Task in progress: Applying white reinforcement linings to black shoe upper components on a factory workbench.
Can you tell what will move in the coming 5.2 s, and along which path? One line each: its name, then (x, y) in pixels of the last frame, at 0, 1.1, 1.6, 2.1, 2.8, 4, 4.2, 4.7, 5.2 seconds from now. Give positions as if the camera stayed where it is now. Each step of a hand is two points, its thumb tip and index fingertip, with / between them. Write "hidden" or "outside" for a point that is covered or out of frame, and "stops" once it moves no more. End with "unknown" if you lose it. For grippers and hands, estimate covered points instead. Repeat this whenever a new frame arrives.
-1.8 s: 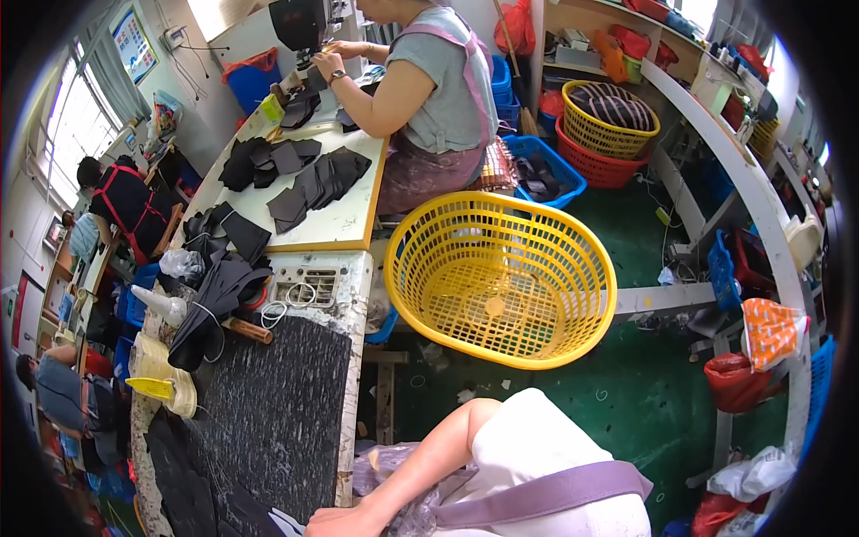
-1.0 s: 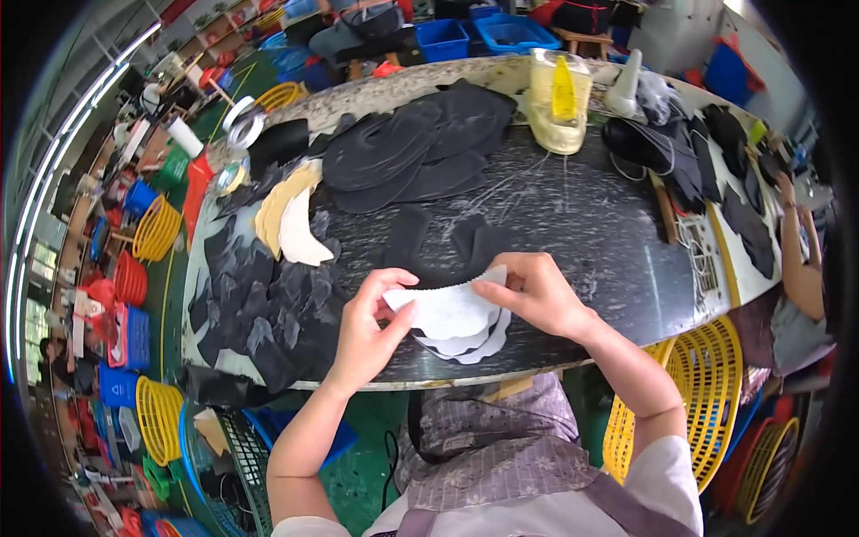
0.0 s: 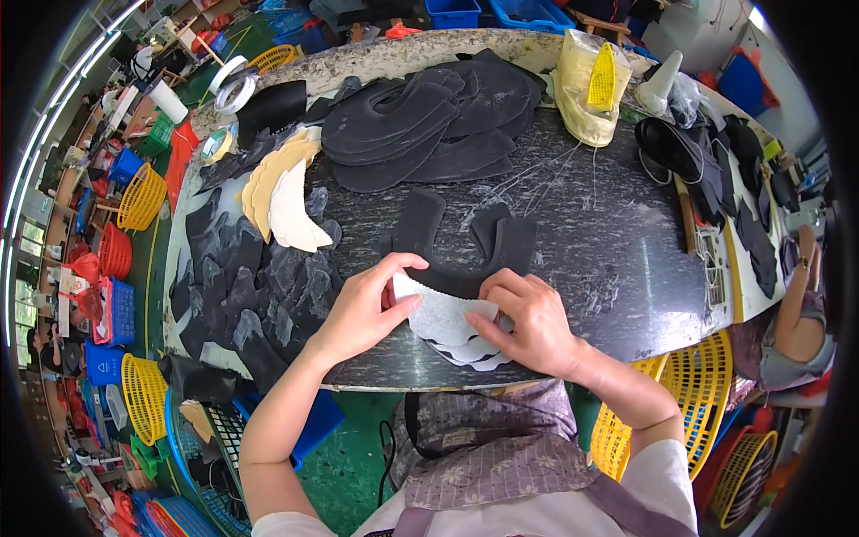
white serrated lining: (444, 314) (482, 317) (482, 317) hidden hidden hidden hidden hidden hidden
white serrated lining: (293, 216) (292, 197) (285, 199) (366, 221) (463, 377) (468, 314) stops
black U-shaped shoe upper: hidden (354, 137) (392, 161) (483, 260) (453, 272) (453, 272) (453, 272) (453, 272) hidden
black U-shaped shoe upper: hidden hidden hidden hidden (395, 151) (395, 151) (383, 142) (385, 144) (430, 245)
left hand: (416, 304)/(422, 266) (307, 249)/(321, 216) (303, 244)/(313, 225) (414, 317)/(427, 297) (431, 382)/(436, 381) (440, 326)/(437, 279) (433, 317)/(416, 263) (414, 212)/(411, 186) (364, 207)/(344, 170)
right hand: (475, 320)/(488, 307) (372, 170)/(366, 150) (404, 158)/(381, 144) (500, 347)/(485, 316) (499, 385)/(508, 388) (508, 269)/(525, 259) (414, 200)/(404, 173) (407, 189)/(390, 175) (505, 273)/(485, 260)

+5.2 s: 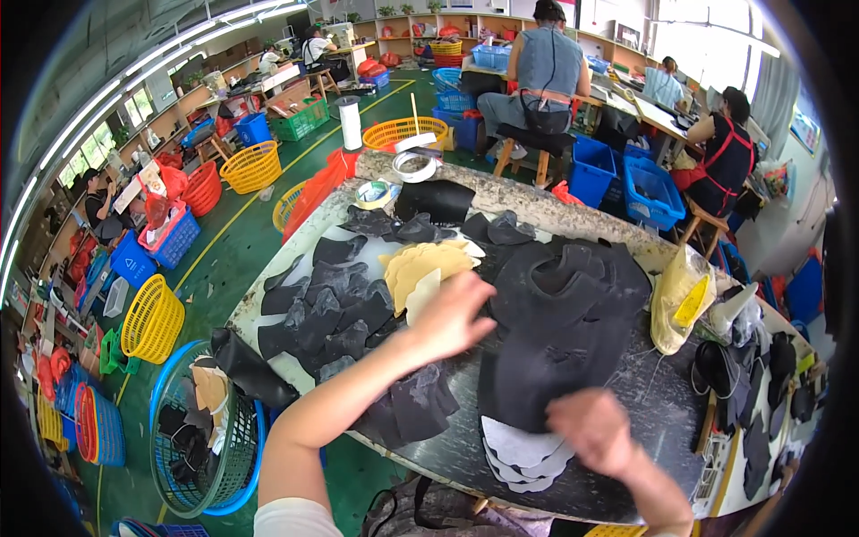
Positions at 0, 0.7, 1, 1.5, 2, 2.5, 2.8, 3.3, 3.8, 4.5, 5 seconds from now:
white serrated lining: (421, 295) (465, 364) (522, 440) (383, 527) (516, 433) (525, 450) (525, 450) hidden hidden hidden hidden
white serrated lining: hidden hidden hidden hidden hidden hidden hidden hidden (497, 371) (533, 360) (563, 436)
black U-shaped shoe upper: (530, 389) (527, 407) (527, 407) (527, 407) (527, 407) (527, 407) (527, 407) hidden hidden hidden hidden
black U-shaped shoe upper: hidden hidden hidden hidden (537, 306) (537, 306) (523, 292) (526, 428) (559, 443) stops
left hand: (482, 330)/(482, 293) (458, 348)/(444, 324) (540, 492)/(522, 469) (390, 533)/(400, 532) (502, 418)/(507, 396) (507, 439)/(514, 426) (503, 395)/(500, 368) (461, 296)/(466, 271) (458, 343)/(480, 339) (474, 366)/(494, 359) (535, 493)/(538, 471)
right hand: (569, 428)/(561, 415) (523, 405)/(520, 415) (550, 463)/(565, 468) (503, 527)/(513, 517) (548, 441)/(562, 443) (562, 384)/(577, 379) (513, 326)/(511, 305) (553, 465)/(543, 448) (549, 393)/(516, 397) (557, 400)/(546, 410) (528, 472)/(539, 486)

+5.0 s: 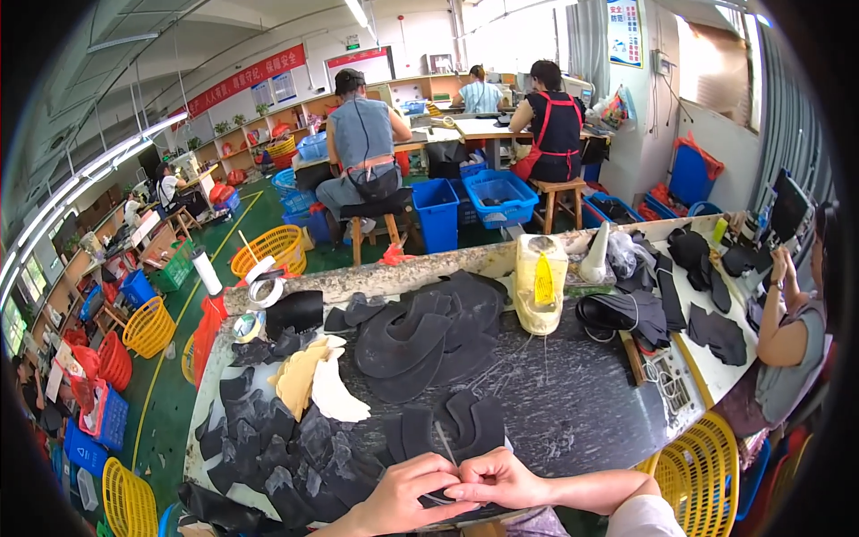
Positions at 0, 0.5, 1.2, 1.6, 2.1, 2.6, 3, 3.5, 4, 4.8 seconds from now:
white serrated lining: (447, 454) (413, 523) (457, 476) (461, 476) (461, 476) hidden hidden hidden hidden hidden
white serrated lining: hidden hidden hidden hidden hidden (418, 439) (500, 371) (421, 476) (464, 496) (468, 466)
white serrated lining: hidden hidden hidden hidden hidden hidden hidden (339, 392) (339, 392) (357, 395)
black U-shaped shoe upper: hidden (400, 351) (400, 351) (383, 348) (442, 442) (451, 435) stops
yellow backing paper: hidden hidden hidden hidden hidden hidden hidden (479, 484) (499, 526) (499, 526)
left hand: (470, 503)/(458, 487) outside/(400, 536) (439, 482)/(439, 461) (367, 425)/(362, 411) (342, 397)/(341, 390) (405, 457)/(412, 445) (378, 438)/(374, 416) (378, 480)/(401, 474) (458, 501)/(448, 476) (364, 410)/(358, 394)
right hand: (452, 491)/(475, 497) outside/(490, 522) (486, 473)/(505, 463) (397, 361)/(389, 354) (480, 448)/(472, 439) (437, 445)/(444, 453) (504, 367)/(512, 387) (496, 473)/(516, 481) (493, 492)/(500, 491) (414, 370)/(400, 357)

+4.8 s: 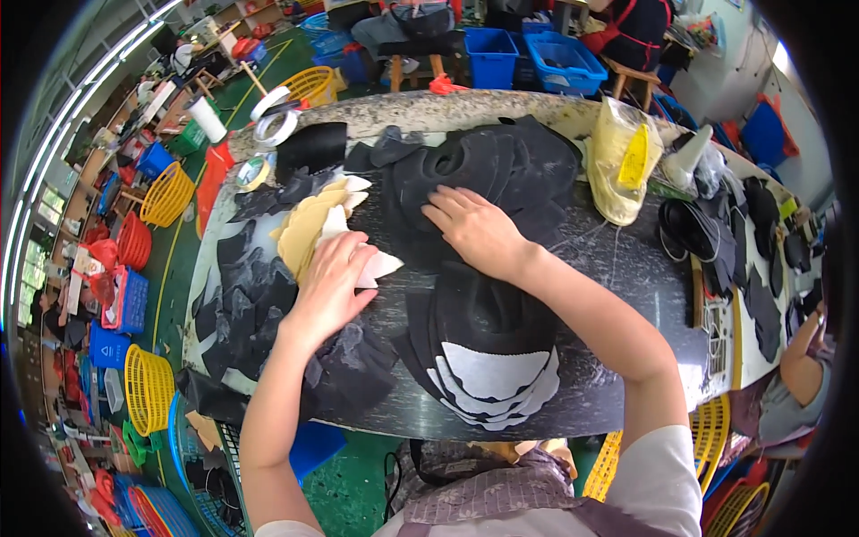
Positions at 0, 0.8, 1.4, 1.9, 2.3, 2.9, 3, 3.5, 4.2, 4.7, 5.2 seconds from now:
white serrated lining: (369, 262) (360, 226) (441, 324) (463, 419) (424, 461) (478, 372) (481, 372) (488, 367) hidden hidden hidden
white serrated lining: hidden hidden (348, 254) (348, 254) (348, 254) (348, 254) (348, 254) (348, 254) (405, 307) (548, 286) (482, 352)
white serrated lining: hidden hidden hidden hidden hidden hidden hidden hidden (366, 274) (373, 296) (373, 292)
black U-shaped shoe upper: (429, 201) (460, 154) (478, 336) (478, 336) (478, 336) (478, 336) (478, 336) (478, 336) hidden hidden hidden
black U-shaped shoe upper: hidden hidden hidden hidden (445, 218) (445, 218) (445, 218) (435, 196) (481, 348) stops
yellow backing paper: hidden hidden hidden (513, 424) (515, 462) (502, 449) hidden hidden hidden hidden hidden
left hand: (378, 279)/(371, 258) (437, 251)/(442, 227) (526, 429)/(547, 362) (449, 428)/(464, 426) (428, 513)/(428, 468) (456, 369)/(456, 346) (458, 370)/(456, 346) (462, 304)/(452, 263) (386, 311)/(393, 295) (388, 319)/(382, 287) (511, 444)/(475, 433)
right hand: (446, 232)/(431, 213) (516, 158)/(504, 156) (526, 395)/(529, 389) (526, 442)/(531, 437) (489, 490)/(485, 451) (507, 361)/(525, 353) (509, 352)/(532, 342) (485, 211)/(478, 193) (463, 354)/(445, 347) (547, 327)/(540, 341) (484, 429)/(487, 431)

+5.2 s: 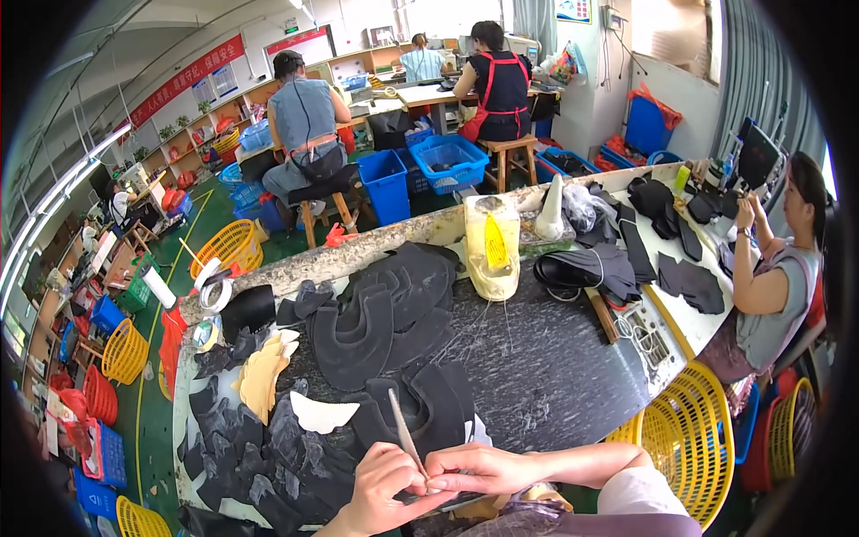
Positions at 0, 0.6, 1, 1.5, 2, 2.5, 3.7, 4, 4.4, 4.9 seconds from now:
white serrated lining: (405, 432) (413, 484) (424, 532) (431, 456) (432, 455) (425, 454) hidden hidden hidden hidden
white serrated lining: (321, 413) (321, 413) (321, 413) (321, 413) (321, 413) (310, 385) (337, 434) (368, 417) (454, 474) outside
black U-shaped shoe upper: (352, 360) (352, 360) (352, 360) (352, 360) (352, 360) (344, 310) (418, 424) stops
yellow backing paper: hidden (436, 489) (492, 529) (502, 510) (502, 510) (502, 510) (502, 510) (502, 510) hidden hidden
left hand: (458, 493)/(422, 491) (384, 494)/(398, 496) outside (420, 477)/(404, 457) (413, 470)/(395, 435) (308, 398)/(309, 385) (402, 469)/(398, 464) (428, 471)/(417, 462) outside/(458, 526) outside
right hand: (431, 488)/(440, 491) (460, 489)/(482, 486) outside/(462, 512) (465, 452)/(475, 448) (458, 437)/(481, 422) (380, 308)/(372, 295) (448, 457)/(439, 453) (458, 445)/(460, 447) outside/(475, 532) (481, 533)/(467, 508)

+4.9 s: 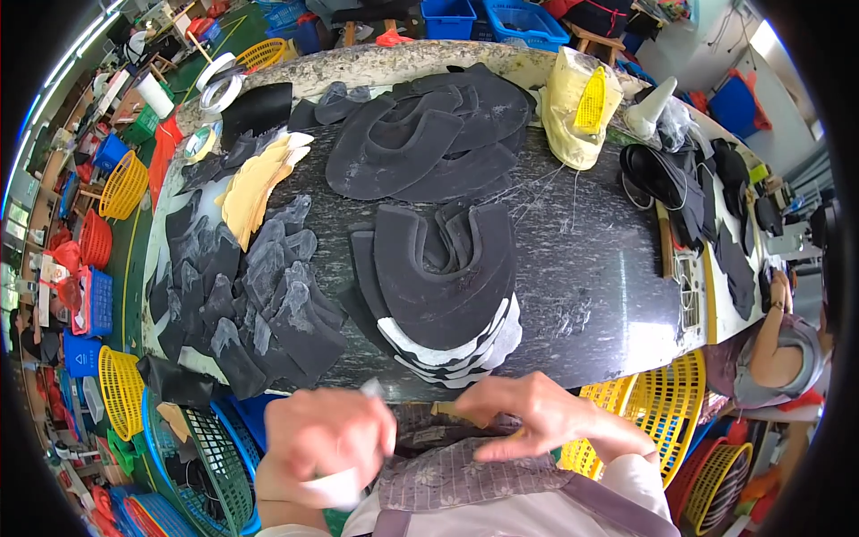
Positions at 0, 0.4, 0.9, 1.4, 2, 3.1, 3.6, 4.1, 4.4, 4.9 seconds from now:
white serrated lining: (342, 477) (444, 317) (453, 319) (441, 311) (658, 290) stops
white serrated lining: hidden hidden hidden hidden hidden hidden hidden (350, 195) (325, 193) (385, 248)
black U-shaped shoe upper: (446, 298) (446, 298) (446, 298) (446, 254) (639, 247) stops
stack of lined shoe uppers: (443, 329) (443, 329) (443, 329) (451, 307) (636, 270) stops
pile of yellow-backed linings: (258, 184) (258, 184) (258, 184) (258, 184) (261, 169) (279, 180) (272, 184) (283, 183) (255, 193) (257, 185)
yellow backing paper: (456, 408) (481, 410) (481, 410) (481, 410) (481, 410) hidden hidden hidden hidden hidden
left hand: (333, 491)/(337, 481) (416, 322)/(414, 287) (420, 320)/(429, 290) (414, 317)/(403, 278) (266, 203)/(250, 171) (269, 174)/(272, 152) (333, 184)/(343, 151) (348, 205)/(349, 186) (291, 159)/(294, 150) (413, 311)/(424, 292)
right hand: (479, 455)/(469, 416) (483, 318)/(497, 314) (483, 318)/(512, 290) (444, 327)/(478, 274) (467, 258)/(451, 209) (317, 191)/(304, 176) (402, 175)/(394, 161) (378, 222)/(368, 206) (367, 223)/(358, 208) (436, 308)/(434, 318)

